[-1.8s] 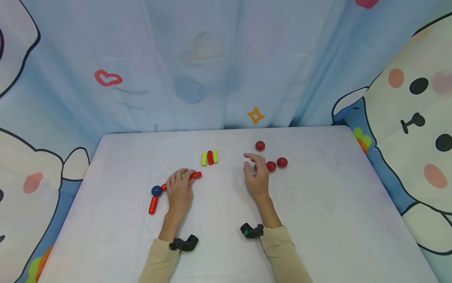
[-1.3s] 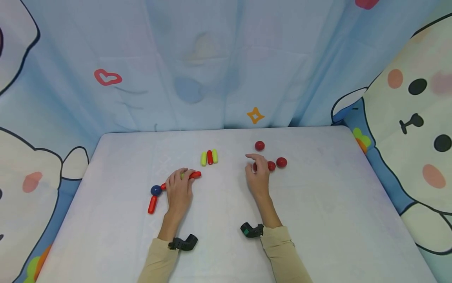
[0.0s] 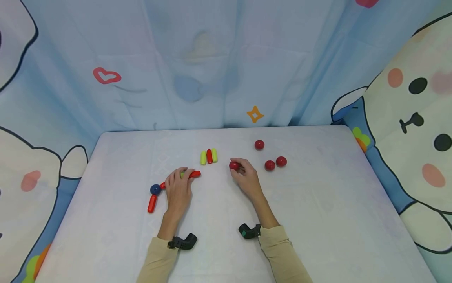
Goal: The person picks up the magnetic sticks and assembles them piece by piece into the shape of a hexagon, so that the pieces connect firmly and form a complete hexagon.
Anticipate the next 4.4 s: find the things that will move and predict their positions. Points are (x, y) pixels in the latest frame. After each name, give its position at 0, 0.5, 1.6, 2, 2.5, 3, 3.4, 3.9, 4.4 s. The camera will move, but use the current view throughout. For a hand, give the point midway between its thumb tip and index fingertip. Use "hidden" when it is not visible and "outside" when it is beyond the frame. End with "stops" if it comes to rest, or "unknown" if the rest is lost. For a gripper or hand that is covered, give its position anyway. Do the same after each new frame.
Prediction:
red magnetic ball: (234, 166) (232, 166) (216, 172) (215, 174) (206, 173) (201, 172) (200, 174) stops
right hand: (244, 164) (243, 164) (227, 171) (226, 173) (227, 172) (228, 171) (228, 172) (229, 170) (230, 167)

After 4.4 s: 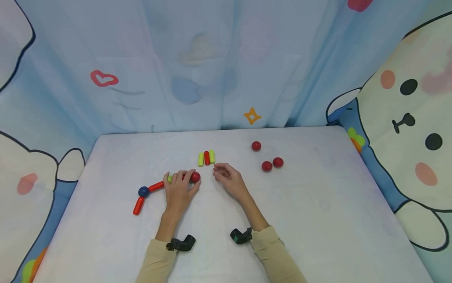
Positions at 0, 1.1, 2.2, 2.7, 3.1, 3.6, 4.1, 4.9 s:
red magnetic ball: (195, 178) (195, 178) (194, 176) (192, 175) (192, 175) (190, 175) (185, 173) (184, 173)
yellow-green magnetic stick: (212, 157) (216, 157) (209, 171) (205, 172) (204, 173) (201, 173) stops
right hand: (227, 168) (229, 160) (222, 169) (218, 171) (217, 172) (218, 171) (218, 171) (262, 158)

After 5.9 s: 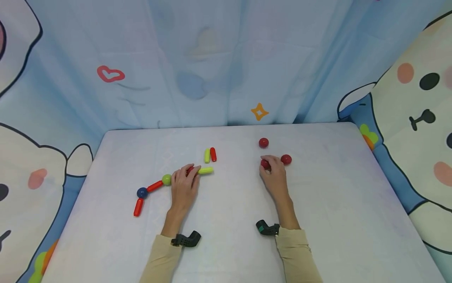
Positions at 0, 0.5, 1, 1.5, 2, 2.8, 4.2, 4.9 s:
chain of magnetic sticks and balls: (156, 186) (162, 184) (165, 183) (187, 177) (190, 182) (193, 191) (181, 201) (164, 202)
red magnetic ball: (190, 170) (197, 172) (203, 174) (212, 173) (214, 174) (207, 177) hidden hidden
yellow-green magnetic stick: (206, 171) (212, 173) (216, 174) (225, 173) (227, 174) (220, 175) (215, 176) (197, 172)
red magnetic ball: (265, 164) (231, 171) (228, 174) (238, 174) (239, 177) (232, 174) (223, 176) (204, 170)
left hand: (213, 170) (219, 173) (218, 172) (207, 174) (210, 178) (209, 192) (232, 176) (214, 171)
right hand: (272, 161) (241, 169) (238, 172) (243, 171) (241, 174) (240, 172) (254, 163) (246, 163)

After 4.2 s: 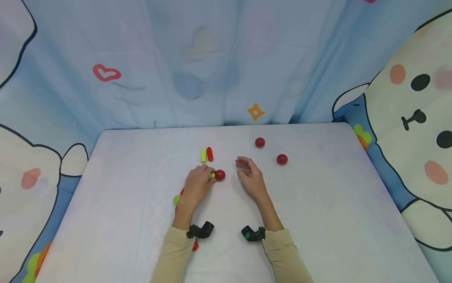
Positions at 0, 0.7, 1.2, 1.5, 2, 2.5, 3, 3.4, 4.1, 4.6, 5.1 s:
chain of magnetic sticks and balls: (177, 200) (160, 201) (159, 201) (158, 201) (158, 201) (158, 200) (157, 200) (158, 200) (157, 200) (158, 200) (152, 200)
yellow-green magnetic stick: (212, 175) (193, 172) (191, 171) (189, 170) (190, 170) (192, 170) (191, 170) (190, 170) (190, 169) (190, 171) hidden
red magnetic ball: (220, 175) (201, 169) (199, 169) (197, 168) (197, 167) (200, 167) (199, 167) (198, 166) (196, 166) (196, 167) (193, 168)
red magnetic stick: (210, 154) (210, 154) (210, 154) (210, 154) (221, 157) (216, 161) (213, 164) (212, 164) (208, 164) (207, 165) (205, 167)
left hand: (229, 175) (210, 171) (208, 170) (207, 169) (208, 167) (212, 167) (213, 167) (212, 166) (212, 163) (213, 165) (210, 167)
right hand: (250, 162) (243, 163) (223, 157) (223, 160) (233, 156) (229, 159) (226, 162) (224, 163) (223, 161) (226, 159) (238, 155)

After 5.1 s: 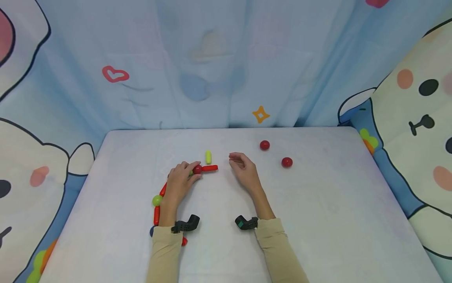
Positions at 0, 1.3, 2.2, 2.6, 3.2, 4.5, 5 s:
chain of magnetic sticks and balls: (157, 200) (157, 201) (157, 200) (157, 201) (157, 201) (157, 202) (191, 175)
red magnetic ball: (287, 162) (285, 161) (271, 157) (262, 155) (238, 161) (225, 168) (225, 168)
right hand: (243, 157) (291, 154) (279, 153) (271, 151) (249, 159) (235, 166) (235, 166)

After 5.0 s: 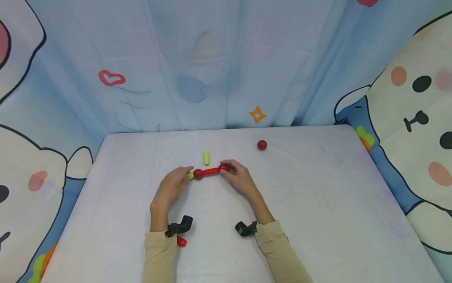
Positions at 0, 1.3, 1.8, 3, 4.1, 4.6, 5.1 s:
chain of magnetic sticks and balls: (189, 176) (154, 204) (151, 207) (148, 208) stops
red magnetic ball: hidden (169, 180) (164, 182) (161, 182) (157, 183) stops
yellow-green magnetic stick: (189, 176) (178, 179) (173, 179) (168, 179) (166, 180) stops
red magnetic stick: (210, 171) (209, 175) (205, 174) (200, 171) (197, 170) stops
red magnetic ball: (223, 168) (219, 175) (214, 174) (210, 170) (207, 169) stops
yellow-green magnetic stick: (206, 158) (206, 158) (206, 158) (206, 158) (209, 157) (222, 164) (220, 167)
left hand: (206, 172) (219, 173) (215, 172) (211, 171) (208, 170) stops
right hand: (233, 166) (231, 169) (233, 167) (232, 167) (224, 163) (234, 162) (232, 166)

